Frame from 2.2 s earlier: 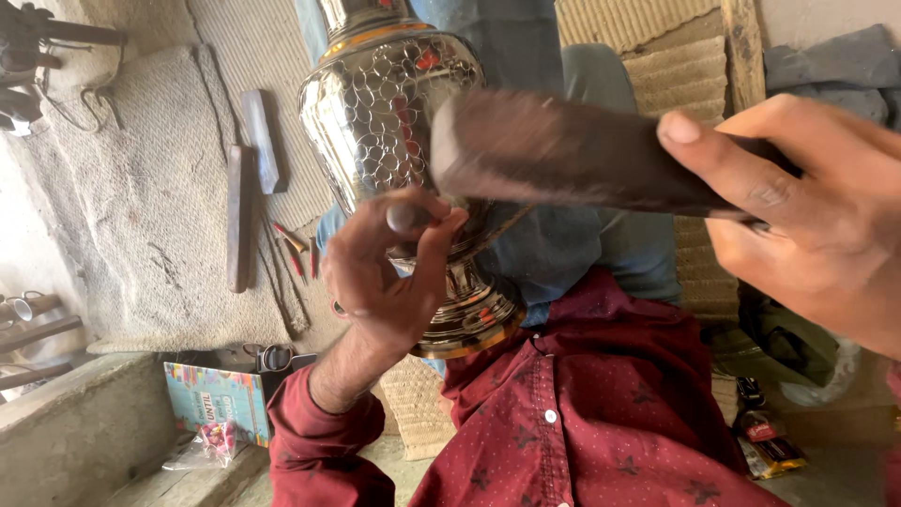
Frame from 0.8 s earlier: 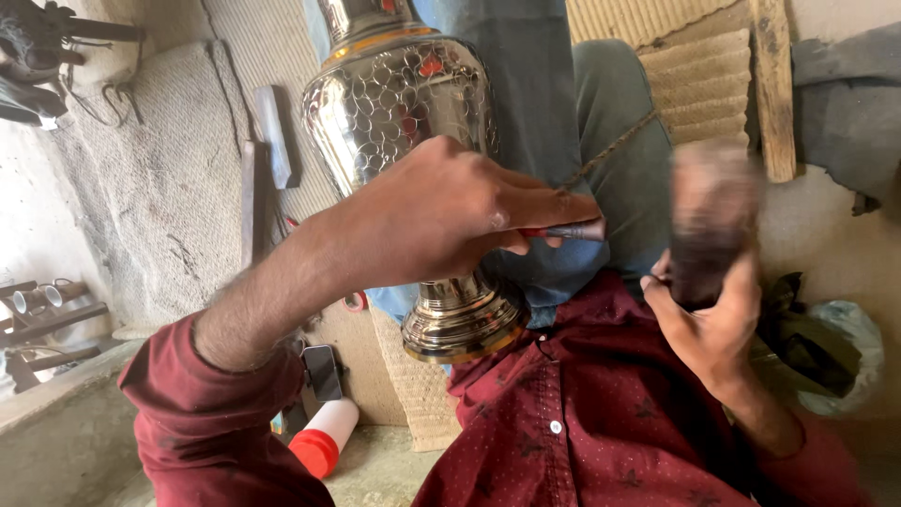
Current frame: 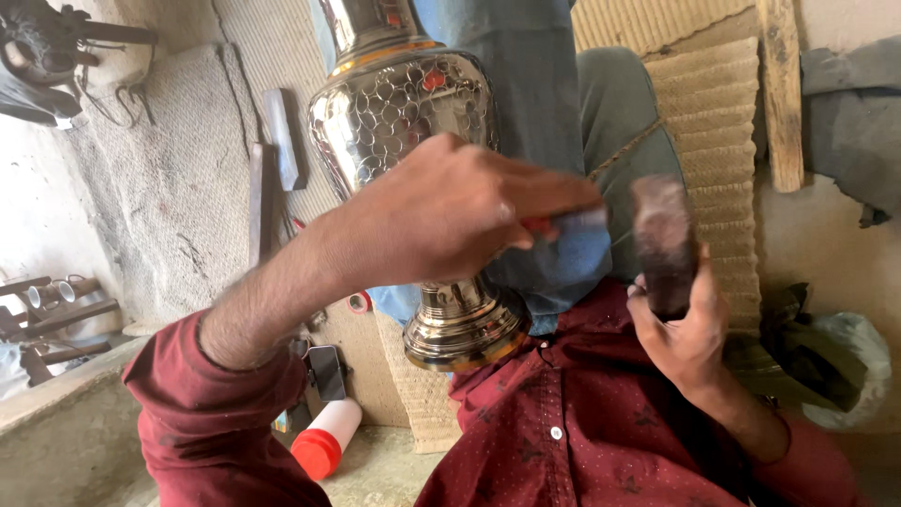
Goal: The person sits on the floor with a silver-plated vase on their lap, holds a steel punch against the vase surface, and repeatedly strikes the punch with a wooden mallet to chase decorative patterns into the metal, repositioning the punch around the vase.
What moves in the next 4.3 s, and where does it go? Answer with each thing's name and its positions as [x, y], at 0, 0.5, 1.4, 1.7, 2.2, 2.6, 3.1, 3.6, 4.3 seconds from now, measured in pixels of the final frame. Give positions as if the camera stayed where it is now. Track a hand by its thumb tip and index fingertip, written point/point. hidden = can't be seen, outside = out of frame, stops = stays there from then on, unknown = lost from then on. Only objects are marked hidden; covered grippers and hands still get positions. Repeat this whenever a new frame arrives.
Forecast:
dark wooden mallet: [664, 251] [737, 265] [677, 153] [710, 120] [612, 186] [631, 158] [727, 109] [709, 210] [707, 240]
steel punch with red band: [552, 223] [558, 250] [528, 192] [479, 210] [422, 237] [418, 248] [503, 196] [573, 203] [579, 221]
left hand: [540, 249]/[599, 215] [536, 261]/[606, 240] [503, 208]/[519, 160] [471, 218]/[472, 179] [460, 228]/[426, 211] [454, 232]/[422, 215] [502, 220]/[502, 170] [551, 234]/[618, 176] [573, 229]/[645, 195]
right hand: [641, 288]/[703, 244] [639, 286]/[713, 258] [746, 209]/[759, 158] [766, 207]/[735, 121] [788, 184]/[676, 145] [810, 169]/[690, 153] [764, 210]/[743, 99] [681, 265]/[735, 188] [676, 272]/[748, 225]

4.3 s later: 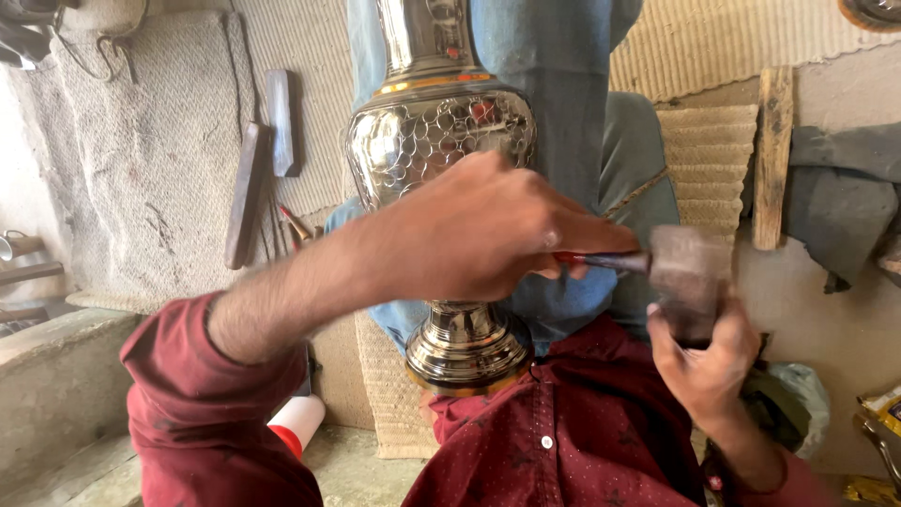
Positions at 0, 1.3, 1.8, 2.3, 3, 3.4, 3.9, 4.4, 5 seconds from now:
dark wooden mallet: [687, 284] [633, 202] [613, 272] [643, 225] [669, 199] [732, 230] [692, 268] [685, 305] [683, 300]
steel punch with red band: [587, 259] hidden hidden hidden [469, 207] [561, 225] [577, 254] [585, 284] [584, 275]
left hand: [579, 265]/[653, 245] [460, 259]/[445, 242] [487, 273]/[472, 261] [458, 251]/[442, 233] [487, 220]/[469, 178] [539, 247]/[586, 193] [552, 275]/[630, 253] [556, 288]/[634, 282] [549, 286]/[637, 275]
right hand: [654, 309]/[726, 277] [797, 243]/[712, 188] [812, 278]/[648, 259] [828, 249]/[738, 205] [794, 241]/[744, 163] [704, 279]/[784, 224] [663, 303]/[761, 272] [638, 314]/[720, 300] [655, 310]/[753, 312]

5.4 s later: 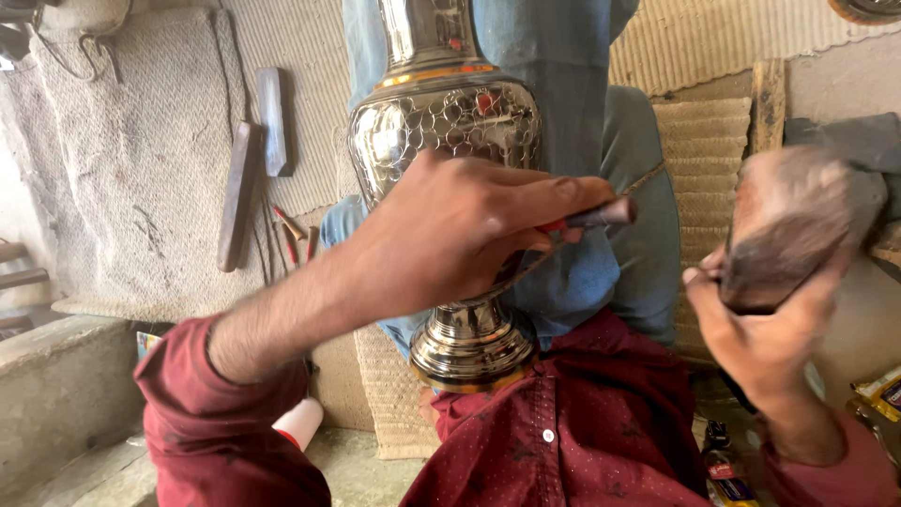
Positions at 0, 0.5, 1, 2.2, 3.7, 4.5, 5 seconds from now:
dark wooden mallet: [781, 232] [729, 106] [658, 153] [791, 351] [722, 279] [753, 295] [815, 325]
steel punch with red band: [574, 221] [504, 198] [480, 212] [586, 295] [587, 249] [580, 260] [586, 275]
left hand: [553, 254]/[612, 195] [501, 215]/[498, 166] [488, 223]/[469, 184] [559, 303]/[643, 307] [556, 273]/[653, 239] [543, 288]/[642, 262] [550, 296]/[650, 284]
right hand: [700, 275]/[793, 232] [766, 203]/[788, 82] [786, 194]/[769, 96] [669, 301]/[687, 308] [688, 283]/[761, 276] [695, 296]/[767, 296] [698, 304]/[805, 275]

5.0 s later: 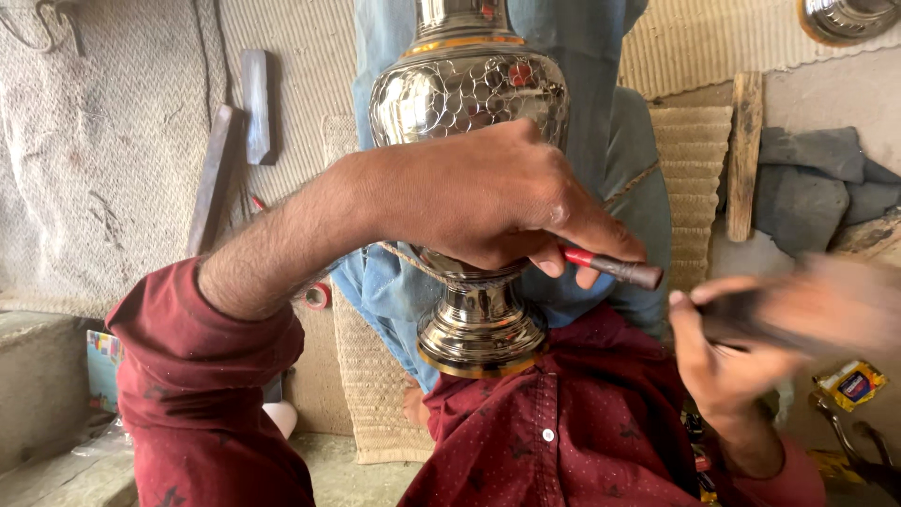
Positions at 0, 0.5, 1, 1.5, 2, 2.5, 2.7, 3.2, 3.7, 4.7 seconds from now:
dark wooden mallet: [795, 317] [802, 355] [844, 277] [833, 243] [865, 328] [785, 206] outside [838, 29] [646, 108] outside
steel punch with red band: [597, 262] [495, 409] [539, 281] [578, 167] [602, 204] [591, 201] [563, 180] [486, 166] [456, 197] [587, 197]
left hand: [559, 284]/[662, 270] [504, 462]/[568, 475] [548, 279]/[624, 288] [566, 204]/[624, 112] [571, 241]/[674, 173] [558, 221]/[651, 162] [552, 217]/[595, 135] [494, 189]/[471, 130] [484, 197]/[410, 167] [567, 228]/[626, 146]
right hand: [685, 298]/[786, 270] [682, 293]/[815, 296] [681, 249]/[772, 221] [696, 291]/[752, 253] [777, 312]/outside [785, 258]/[852, 216] [836, 243]/[855, 243] [872, 164]/[815, 60] [797, 146]/[770, 83] [798, 252]/[852, 216]

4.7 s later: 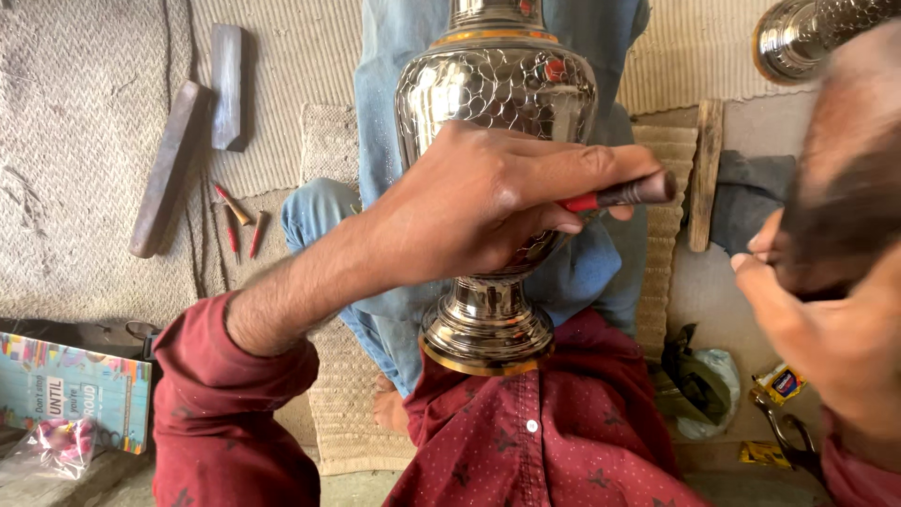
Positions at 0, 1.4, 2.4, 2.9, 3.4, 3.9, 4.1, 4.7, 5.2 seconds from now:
dark wooden mallet: [845, 176] [721, 122] [732, 86] [857, 161] [739, 258] [849, 189] [883, 210] [608, 161] [556, 156]
steel punch with red band: [602, 199] [545, 184] [499, 187] [582, 205] [611, 255] [567, 212] [538, 196] hidden hidden
left hand: [576, 228]/[650, 151] [522, 201]/[556, 143] [508, 209]/[485, 153] [563, 225]/[605, 165] [556, 245]/[668, 230] [533, 204]/[599, 175] [508, 208]/[533, 170] [475, 215]/[460, 203] [477, 224]/[423, 194]
right hand: [755, 261]/[804, 230] [797, 192]/[815, 186] [802, 184]/[831, 181] [768, 244]/[790, 249] [719, 265]/[798, 245] [764, 253]/[791, 248] [809, 208]/[835, 203] [757, 199]/[711, 144] [761, 202]/[655, 139]

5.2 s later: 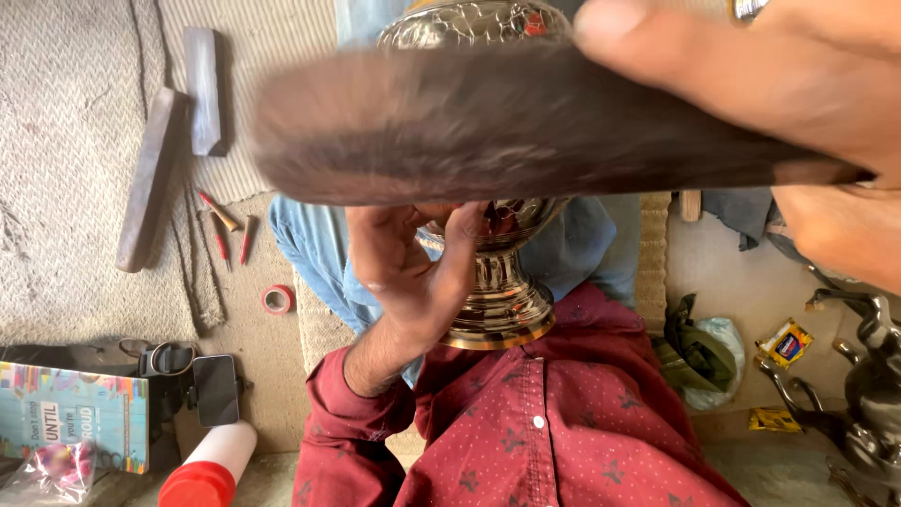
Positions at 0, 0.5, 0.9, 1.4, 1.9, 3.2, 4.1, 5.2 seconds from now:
dark wooden mallet: [542, 127] [642, 134] [713, 139] [801, 263] [696, 146] [655, 127] [730, 250] [680, 151]
steel punch with red band: hidden [500, 161] [559, 180] [607, 234] [523, 184] [504, 190] [605, 245] [480, 220]
left hand: [469, 202]/[411, 174] [508, 179]/[503, 128] [542, 195]/[582, 140] [544, 222]/[650, 206] [505, 193]/[540, 149] [501, 197]/[494, 166] [541, 224]/[642, 212] [467, 217]/[474, 195]
right hand: [750, 152]/[640, 97] [823, 129]/[839, 123] [757, 192]/[784, 145] [696, 237]/[744, 239] [758, 204]/[776, 175] [824, 173]/[803, 90] [701, 257]/[750, 240] [789, 224]/[748, 153]

